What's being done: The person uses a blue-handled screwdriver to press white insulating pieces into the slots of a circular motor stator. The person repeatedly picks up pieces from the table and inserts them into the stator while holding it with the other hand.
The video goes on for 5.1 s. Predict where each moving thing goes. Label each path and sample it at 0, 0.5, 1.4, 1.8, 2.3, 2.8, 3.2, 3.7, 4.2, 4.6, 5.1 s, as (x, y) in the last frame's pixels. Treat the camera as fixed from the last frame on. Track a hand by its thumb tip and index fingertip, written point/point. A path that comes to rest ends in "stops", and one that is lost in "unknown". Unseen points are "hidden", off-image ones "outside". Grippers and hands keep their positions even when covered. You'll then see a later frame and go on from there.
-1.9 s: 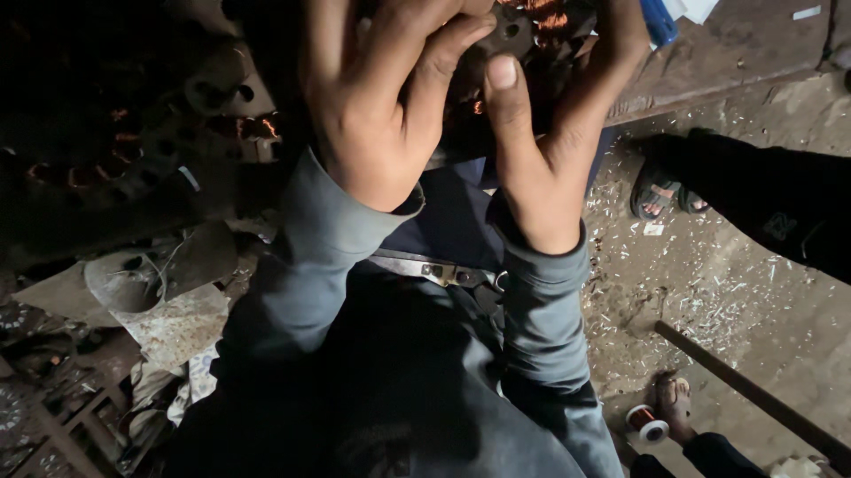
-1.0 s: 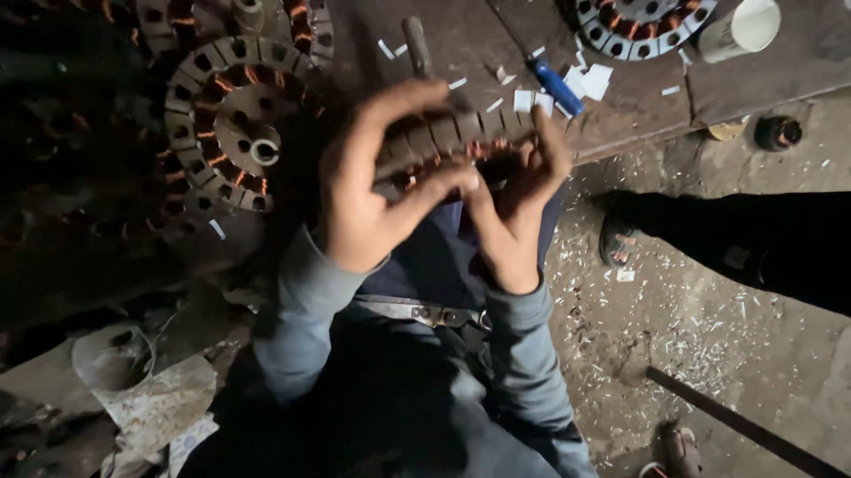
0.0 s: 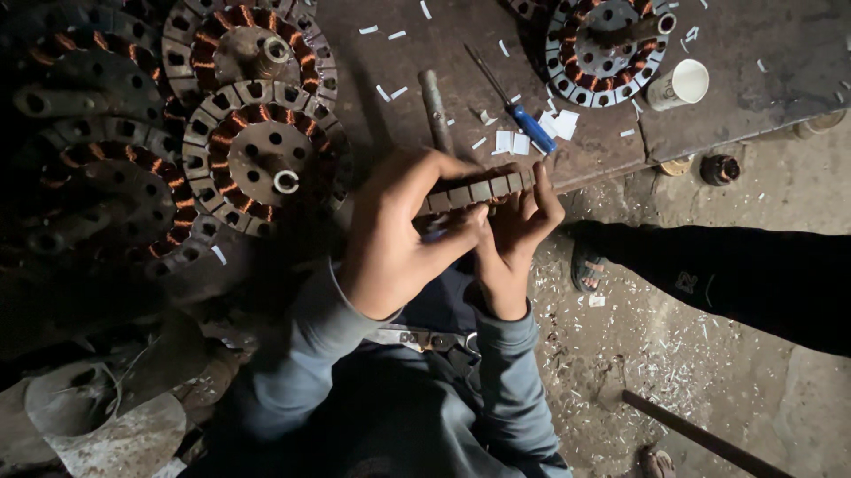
copper-wound motor stator with shaft: (465, 194) (467, 207) (403, 184) (407, 189) (432, 169) (426, 167) (436, 188) (460, 185) (464, 176) stops
left hand: (479, 217)/(467, 180) (475, 230)/(466, 191) (391, 208)/(396, 179) (409, 210)/(399, 166) (411, 184)/(413, 150) (418, 181)/(423, 146) (418, 218)/(426, 174) (445, 215)/(448, 154) (455, 203)/(451, 145) (451, 207)/(451, 138) (450, 210)/(451, 142)
right hand: (476, 216)/(543, 172) (472, 231)/(541, 185) (437, 234)/(464, 210) (438, 236)/(462, 210) (443, 230)/(462, 212) (426, 212)/(446, 200) (443, 215)/(466, 199) (481, 199)/(495, 188) (482, 191)/(492, 190) (482, 192)/(493, 184) (479, 193)/(495, 183)

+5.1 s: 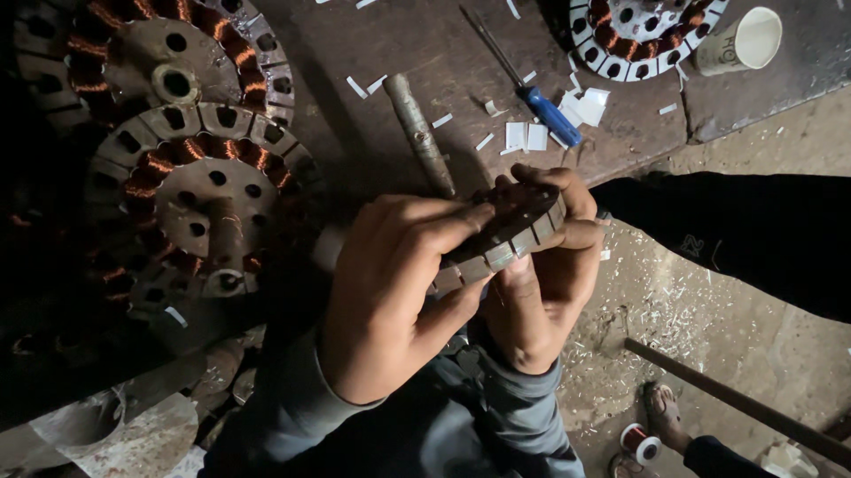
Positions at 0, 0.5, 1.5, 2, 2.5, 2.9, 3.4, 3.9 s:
copper-wound motor stator with shaft: (495, 236) (494, 237) (489, 224) (484, 223) (478, 228) (474, 235) (468, 242) (474, 234)
blue-handled screwdriver: (529, 94) (529, 94) (529, 94) (529, 94) (564, 84) (585, 100) (693, 222) (663, 207)
left hand: (476, 281)/(478, 208) (483, 279)/(479, 211) (470, 276)/(469, 189) (478, 280)/(467, 195) (469, 286)/(461, 201) (468, 275)/(457, 207) (466, 274)/(454, 216) (471, 279)/(460, 208)
right hand: (512, 255)/(528, 234) (509, 254)/(527, 240) (500, 253)/(525, 228) (575, 143)/(591, 125) (610, 115)/(620, 112) (632, 133)/(670, 107) (781, 255)/(843, 246) (646, 196)/(740, 176)

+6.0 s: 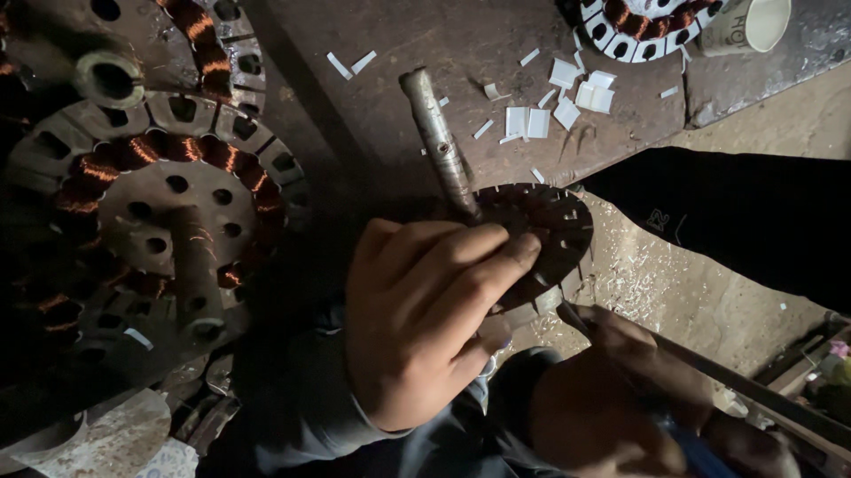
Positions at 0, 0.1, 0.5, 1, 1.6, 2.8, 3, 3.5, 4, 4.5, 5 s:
blue-handled screwdriver: (658, 418) (641, 419) (627, 429) (672, 407) (664, 392) (653, 315) (646, 287) (652, 392) (658, 385) (648, 394) (665, 361)
left hand: (486, 310)/(517, 242) (493, 307)/(516, 238) (512, 301)/(509, 229) (495, 315)/(508, 232) (495, 310)/(500, 223) stops
right hand: (590, 309)/(590, 303) (653, 405)/(703, 344) (611, 396)/(645, 351) (656, 400)/(673, 354) (657, 378)/(680, 344) (643, 318)/(616, 296) (629, 300)/(625, 256) (652, 383)/(644, 352) (649, 378)/(649, 353) (645, 371)/(649, 350) (653, 349)/(632, 333)

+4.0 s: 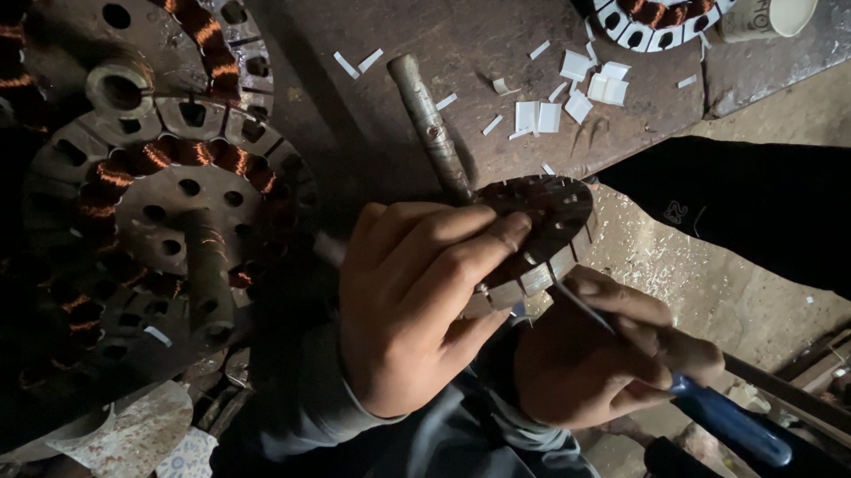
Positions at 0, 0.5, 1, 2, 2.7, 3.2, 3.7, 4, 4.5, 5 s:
blue-handled screwdriver: (675, 382) (666, 392) (683, 358) (610, 245) (604, 249) (665, 327) (626, 272) (602, 250) (690, 406) (694, 352)
left hand: (514, 308)/(510, 225) (514, 308)/(513, 221) (512, 306)/(510, 220) (513, 299)/(509, 215) (516, 294)/(513, 216) (507, 291)/(511, 216) (502, 288)/(513, 215) (500, 288)/(507, 220) stops
right hand: (666, 375)/(666, 349) (662, 368)/(666, 346) (670, 346)/(648, 329) (633, 249)/(570, 205) (636, 257)/(596, 205) (660, 324)/(636, 297) (639, 266)/(599, 271) (616, 253)/(594, 224) (667, 391)/(653, 356) (653, 318)/(693, 310)

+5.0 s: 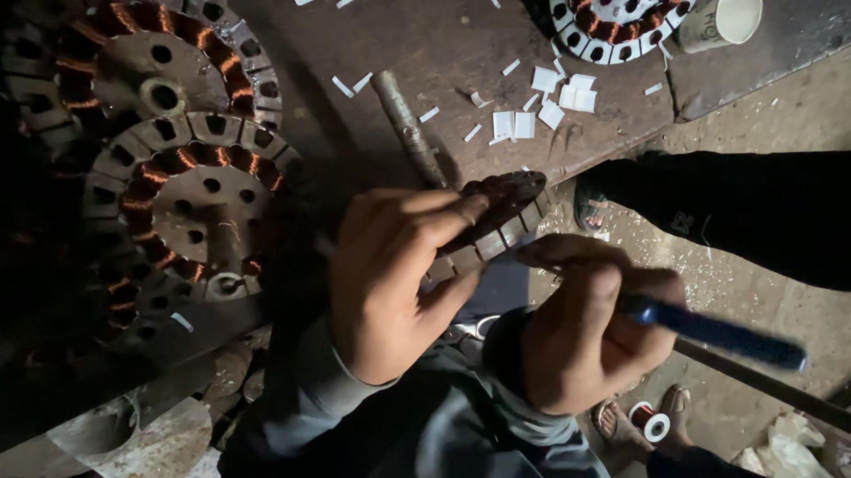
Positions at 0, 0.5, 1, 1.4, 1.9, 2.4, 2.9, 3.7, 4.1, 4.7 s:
copper-wound motor stator with shaft: (479, 228) (477, 229) (469, 248) (457, 245) (445, 213) (442, 231) (460, 377) outside outside outside
blue-handled screwdriver: (645, 309) (632, 244) (622, 395) (512, 333) (462, 315) (487, 333) (598, 377) outside (645, 477) (680, 462)
left hand: (469, 264)/(472, 197) (488, 254)/(471, 204) (478, 259)/(449, 225) (454, 260)/(430, 221) (420, 238)/(388, 188) (433, 242)/(397, 196) (415, 396)/(402, 336) outside outside outside
right hand: (606, 281)/(644, 274) (601, 219)/(585, 243) (587, 355)/(585, 343) (482, 306)/(474, 313) (436, 285)/(437, 305) (469, 304)/(458, 315) (568, 387)/(571, 339) outside/(634, 469) (575, 455)/(590, 435) (647, 473)/(643, 416)

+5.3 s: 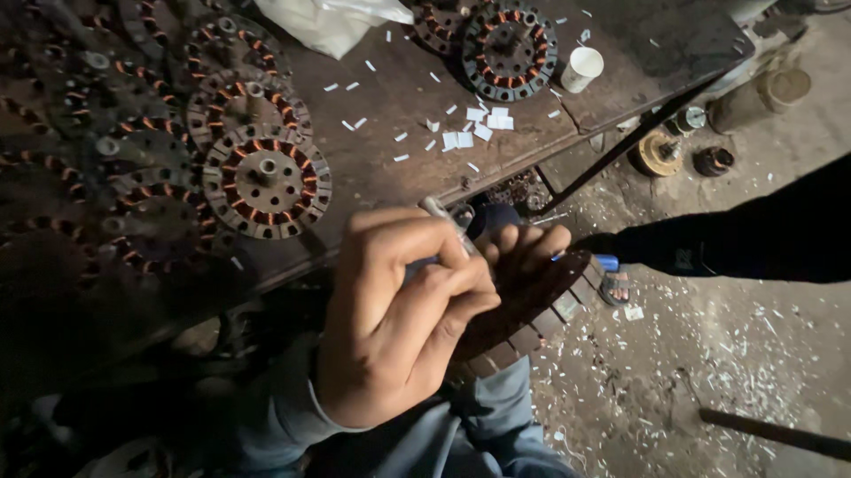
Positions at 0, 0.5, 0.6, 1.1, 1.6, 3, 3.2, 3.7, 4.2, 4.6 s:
copper-wound motor stator with shaft: (525, 316) (519, 322) (520, 322) (532, 292) (545, 320) (515, 295) (518, 299) (657, 313) (675, 367) (624, 334)
blue-handled screwdriver: (592, 262) (563, 251) (566, 251) (578, 251) (544, 235) (603, 295) (607, 305) (696, 333) (740, 405) (717, 396)
left hand: (480, 285)/(474, 272) (496, 264)/(497, 254) (514, 277)/(513, 269) (525, 264)/(537, 250) (528, 316)/(516, 276) (510, 328)/(503, 264) (522, 313)/(511, 272) (689, 361)/(711, 301) (661, 399)/(671, 342) (584, 357)/(578, 321)
right hand: (574, 251)/(541, 263) (562, 256)/(530, 269) (555, 255)/(523, 268) (564, 232)/(539, 245) (543, 246)/(524, 260) (546, 314)/(552, 271) (546, 322)/(558, 276) (704, 314)/(688, 276) (748, 402)/(726, 350) (694, 375)/(705, 339)

